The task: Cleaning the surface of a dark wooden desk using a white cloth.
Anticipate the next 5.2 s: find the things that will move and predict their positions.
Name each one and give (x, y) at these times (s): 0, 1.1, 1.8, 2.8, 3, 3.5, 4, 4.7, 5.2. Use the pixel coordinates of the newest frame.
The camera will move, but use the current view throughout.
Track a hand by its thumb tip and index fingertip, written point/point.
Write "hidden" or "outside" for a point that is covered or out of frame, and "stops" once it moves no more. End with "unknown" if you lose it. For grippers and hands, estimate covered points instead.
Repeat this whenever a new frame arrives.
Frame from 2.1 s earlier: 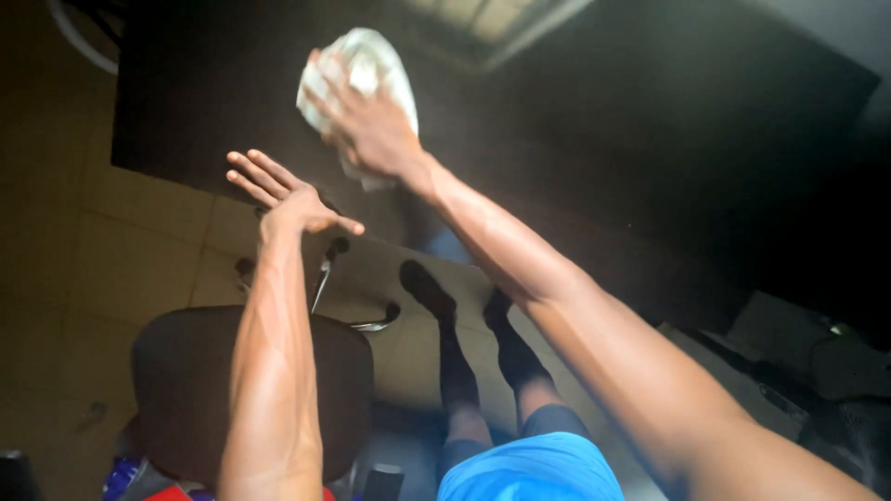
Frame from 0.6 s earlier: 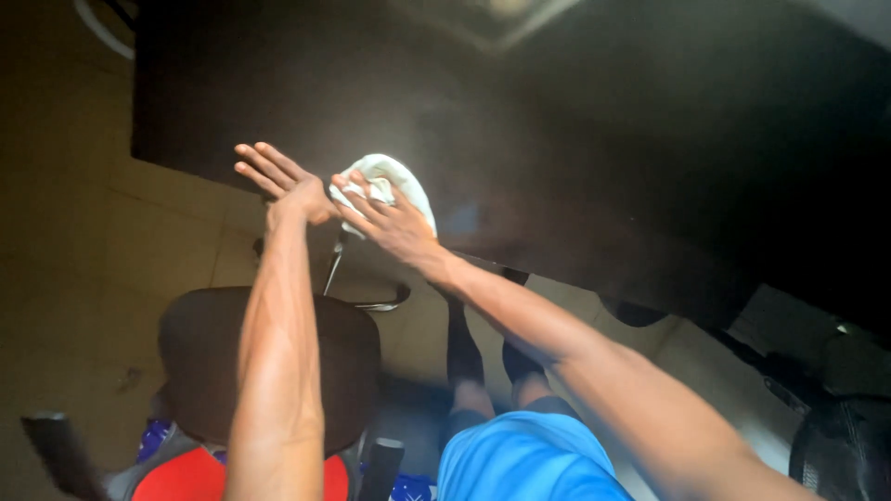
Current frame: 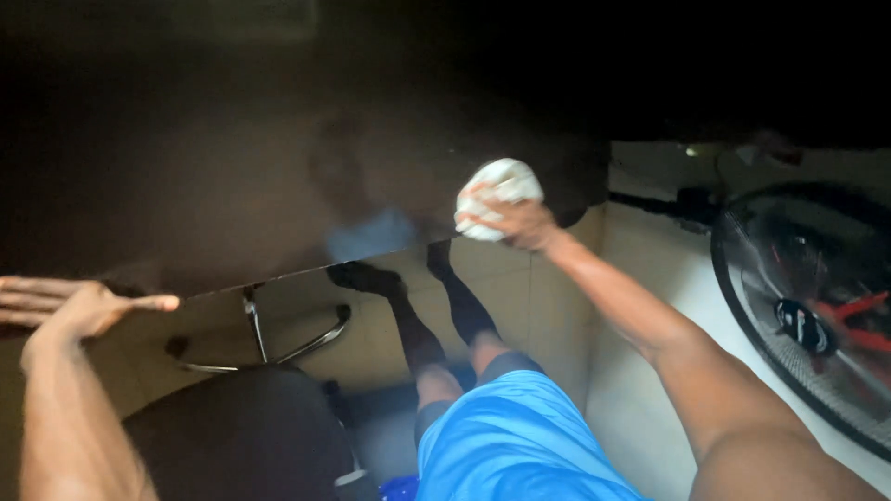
white cloth: (498, 198) (553, 155) (543, 40) (569, 164) (561, 134) outside (324, 142) outside (253, 1)
left hand: (162, 307)/(118, 311) (311, 224)/(196, 242) (229, 189)/(192, 242) (238, 191)/(198, 246) (237, 191)/(195, 244) (247, 191)/(203, 244) (242, 184)/(198, 239) stops
right hand: (493, 226)/(464, 215) (519, 181)/(527, 144) (515, 13)/outside (576, 141)/(608, 144) (549, 106)/(586, 89) outside (304, 179)/(277, 141) outside (221, 24)/outside

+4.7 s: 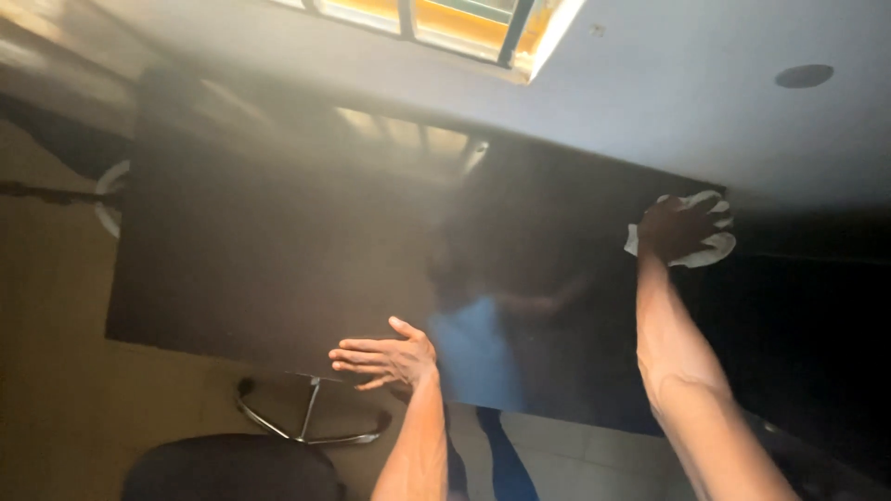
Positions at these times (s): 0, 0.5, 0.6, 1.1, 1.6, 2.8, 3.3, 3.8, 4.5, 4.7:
white cloth: (685, 230) (464, 208) (451, 257) (595, 311) (589, 238) (582, 293) (583, 231) (571, 297) (579, 217) (573, 213)
left hand: (391, 316)/(337, 345) (391, 318)/(339, 346) (392, 317)/(339, 346) (395, 310)/(343, 337) (392, 312)/(336, 339) (391, 301)/(339, 330) (393, 300)/(344, 326) (388, 304)/(338, 332) stops
right hand: (675, 193)/(723, 192) (435, 213)/(465, 167) (426, 283)/(417, 233) (573, 333)/(566, 293) (556, 226)/(588, 198) (545, 294)/(571, 258) (538, 227)/(569, 193) (530, 294)/(559, 256) (548, 196)/(570, 168) (543, 194)/(565, 167)

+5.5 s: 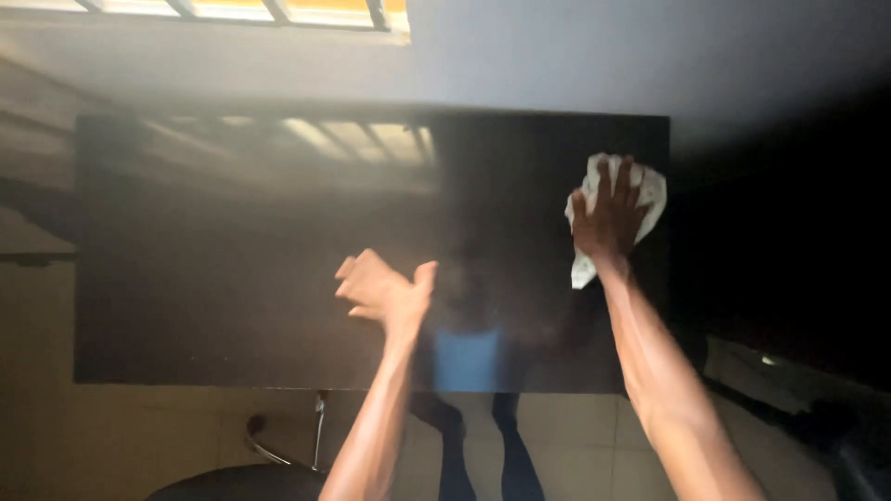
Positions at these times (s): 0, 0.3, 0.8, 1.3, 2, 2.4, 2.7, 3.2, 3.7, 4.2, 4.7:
white cloth: (617, 206) (615, 225) (545, 277) (544, 261) (532, 192) (551, 304) (620, 248) (503, 231) (617, 227) (535, 309) (583, 209)
left hand: (430, 277)/(367, 266) (471, 258)/(377, 234) (477, 269)/(376, 242) (477, 266)/(376, 239) (475, 268)/(376, 242) (481, 264)/(377, 236) (479, 256)/(378, 229) (476, 253)/(374, 229) (472, 255)/(370, 232) (465, 260)/(364, 235) (467, 268)/(362, 236)
right hand: (575, 194)/(604, 160) (567, 227)/(592, 191) (504, 277)/(512, 239) (502, 262)/(513, 225) (492, 185)/(498, 150) (509, 303)/(529, 268) (579, 240)/(608, 204) (465, 239)/(470, 199) (582, 219)/(605, 183) (503, 324)/(505, 285) (547, 205)/(574, 177)

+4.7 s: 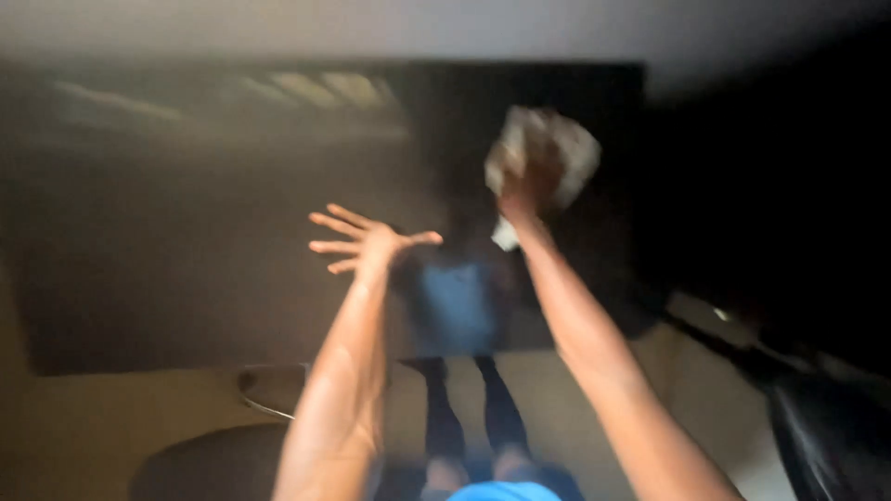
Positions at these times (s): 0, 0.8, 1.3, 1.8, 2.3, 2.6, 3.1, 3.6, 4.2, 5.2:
white cloth: (542, 161) (614, 182) (545, 286) (629, 185) (514, 172) (550, 308) (568, 168) (518, 328) (508, 154) (479, 265)
left hand: (434, 231)/(325, 207) (448, 248)/(350, 225) (428, 229)/(345, 249) (436, 240)/(363, 241) (422, 250)/(357, 238) (432, 251)/(334, 232) (412, 222)/(335, 247) (391, 222)/(321, 231) (420, 230)/(320, 228) (409, 250)/(318, 234)
right hand: (507, 160)/(531, 130) (572, 177)/(597, 143) (521, 316)/(511, 287) (605, 175)/(637, 137) (473, 175)/(501, 132) (516, 328)/(528, 290) (522, 164)/(553, 130) (497, 364)/(487, 332) (467, 142)/(491, 117) (443, 266)/(461, 234)

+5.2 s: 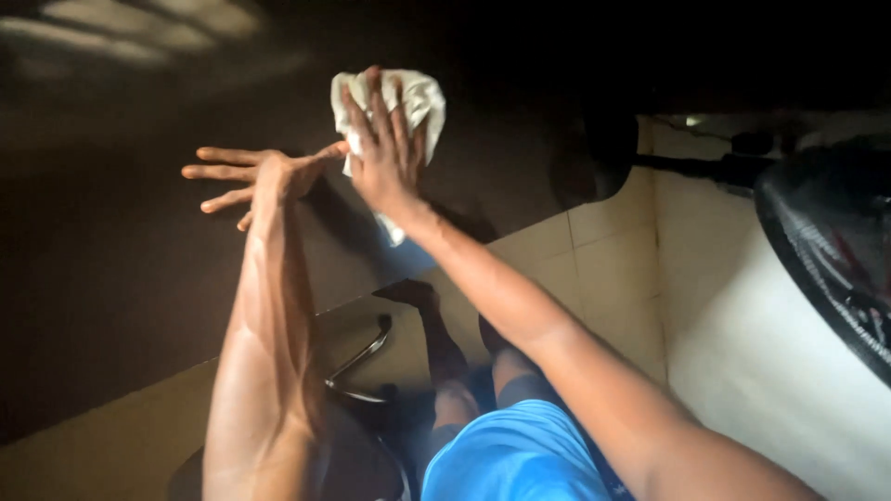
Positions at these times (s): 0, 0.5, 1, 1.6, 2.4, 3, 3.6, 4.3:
white cloth: (388, 125) (631, 106) (562, 78) (381, 109) (286, 25) (521, 116) (214, 82) (444, 125)
left hand: (319, 141)/(190, 152) (345, 195)/(285, 153) (324, 206)/(290, 177) (322, 210)/(288, 182) (317, 208)/(277, 181) (193, 267)/(163, 279) (196, 262)/(169, 272) (192, 257)/(169, 260)
right hand: (347, 142)/(347, 90) (584, 135)/(612, 83) (512, 99)/(529, 38) (341, 140)/(349, 76) (240, 52)/outside (518, 160)/(487, 135) (204, 136)/(157, 92) (431, 163)/(394, 132)

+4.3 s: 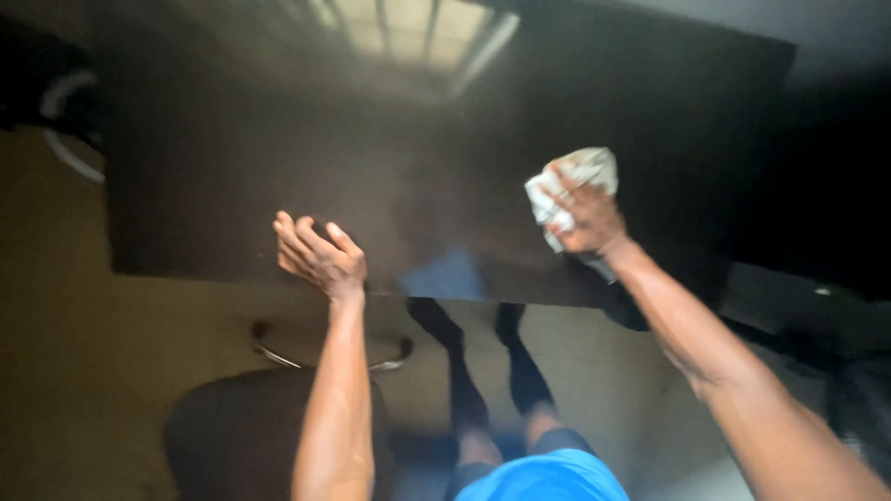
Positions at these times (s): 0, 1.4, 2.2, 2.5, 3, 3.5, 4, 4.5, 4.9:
white cloth: (572, 199) (560, 67) (610, 90) (527, 41) (492, 216) (614, 127) (554, 252) (576, 74) (541, 200)
left hand: (331, 221)/(309, 216) (349, 242)/(324, 237) (360, 240)/(334, 235) (351, 238)/(325, 232) (329, 219)/(301, 211) (324, 218)/(300, 214) (317, 228)/(291, 233) (335, 217)/(293, 244) (339, 212)/(297, 238)
right hand: (542, 224)/(530, 188) (524, 37)/(566, 18) (581, 61)/(625, 42) (478, 32)/outside (459, 244)/(458, 213) (570, 126)/(596, 85) (513, 259)/(528, 219) (525, 79)/(553, 30) (500, 222)/(506, 178)

